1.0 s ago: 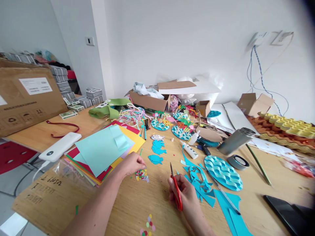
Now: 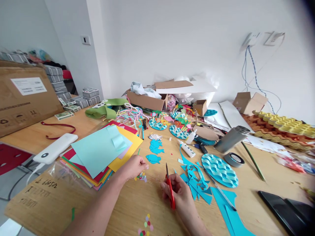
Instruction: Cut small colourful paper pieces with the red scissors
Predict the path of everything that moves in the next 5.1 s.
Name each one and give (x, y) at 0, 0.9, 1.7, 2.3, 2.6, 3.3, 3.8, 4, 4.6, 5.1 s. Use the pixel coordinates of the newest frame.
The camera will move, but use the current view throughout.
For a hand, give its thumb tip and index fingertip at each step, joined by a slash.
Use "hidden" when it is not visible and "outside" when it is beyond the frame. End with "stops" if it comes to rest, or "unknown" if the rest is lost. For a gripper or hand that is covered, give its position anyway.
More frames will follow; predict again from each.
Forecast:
red-handled scissors: (169, 186) (171, 185) (175, 183) (176, 183) (178, 182) (177, 181) stops
small yellow paper piece: hidden (161, 178) (165, 179) (165, 179) (160, 200) (150, 224) hidden hidden hidden hidden
left hand: (149, 166)/(145, 169) (166, 172)/(159, 178) (168, 174)/(163, 180) (166, 178)/(165, 180) (159, 198)/(160, 200) (151, 225)/(152, 227) (150, 170)/(148, 172) (143, 168)/(143, 168) (141, 169)/(142, 170) (150, 169)/(149, 170)
right hand: (160, 184)/(168, 186) (163, 182)/(169, 184) (167, 177)/(172, 182) (166, 178)/(175, 181) (168, 178)/(175, 180) (168, 177)/(174, 181) (169, 176)/(174, 181) (169, 176)/(174, 181) (168, 176)/(174, 181) (167, 178)/(174, 182)

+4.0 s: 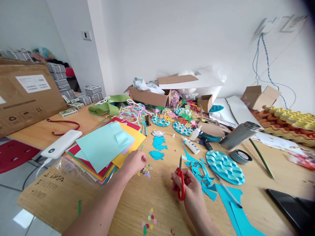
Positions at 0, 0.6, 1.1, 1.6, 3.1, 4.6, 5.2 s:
red-handled scissors: (181, 178) (181, 178) (179, 178) (177, 180) (173, 184) stops
small colourful paper piece: hidden hidden hidden (167, 178) (166, 170) stops
left hand: (146, 164)/(146, 164) (144, 165)/(145, 166) (153, 165)/(152, 166) (169, 175)/(165, 176) (168, 165)/(166, 167) stops
right hand: (172, 172)/(178, 177) (172, 172)/(178, 177) (170, 174)/(177, 178) (168, 177)/(175, 178) (165, 177)/(170, 183) stops

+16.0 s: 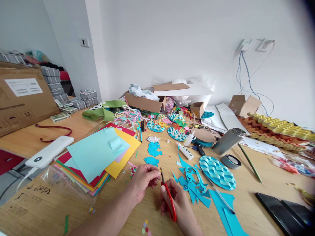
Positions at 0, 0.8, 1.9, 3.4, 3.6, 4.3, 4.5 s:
red-handled scissors: (168, 193) (168, 193) (168, 193) (168, 193) (168, 193) (171, 188) (173, 188)
small colourful paper piece: (160, 177) (160, 177) (160, 178) (159, 178) (159, 178) (160, 182) (157, 201)
left hand: (162, 173)/(159, 175) (163, 174)/(159, 175) (161, 175)/(159, 176) (160, 175)/(159, 175) (160, 175)/(159, 175) (161, 181)/(159, 181) (157, 201)/(156, 202)
right hand: (161, 184)/(165, 193) (158, 186)/(165, 194) (158, 187)/(165, 194) (158, 187)/(165, 194) (158, 188)/(165, 194) (163, 184)/(169, 191) (166, 182)/(170, 188)

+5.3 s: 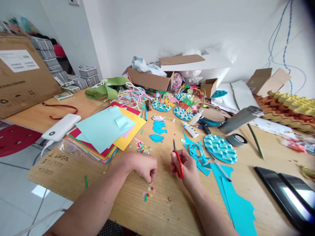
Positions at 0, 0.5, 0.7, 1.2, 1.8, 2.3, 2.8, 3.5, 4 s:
red-handled scissors: (178, 159) (178, 157) (179, 158) (181, 158) (186, 155) (179, 165) (162, 168) (170, 163) (169, 164)
left hand: (148, 181)/(150, 187) (149, 183)/(150, 185) (158, 180)/(155, 180) (161, 142)/(163, 152) (165, 169)/(170, 165) (152, 135)/(154, 132) (144, 131)/(145, 130) (150, 146)/(151, 147) (149, 147)/(149, 147)
right hand: (171, 153)/(175, 159) (172, 153)/(175, 159) (173, 153)/(176, 159) (175, 153)/(179, 157) (181, 149)/(183, 154) (172, 160)/(172, 157) (160, 169)/(161, 162) (166, 161)/(168, 157) (165, 163)/(167, 158)

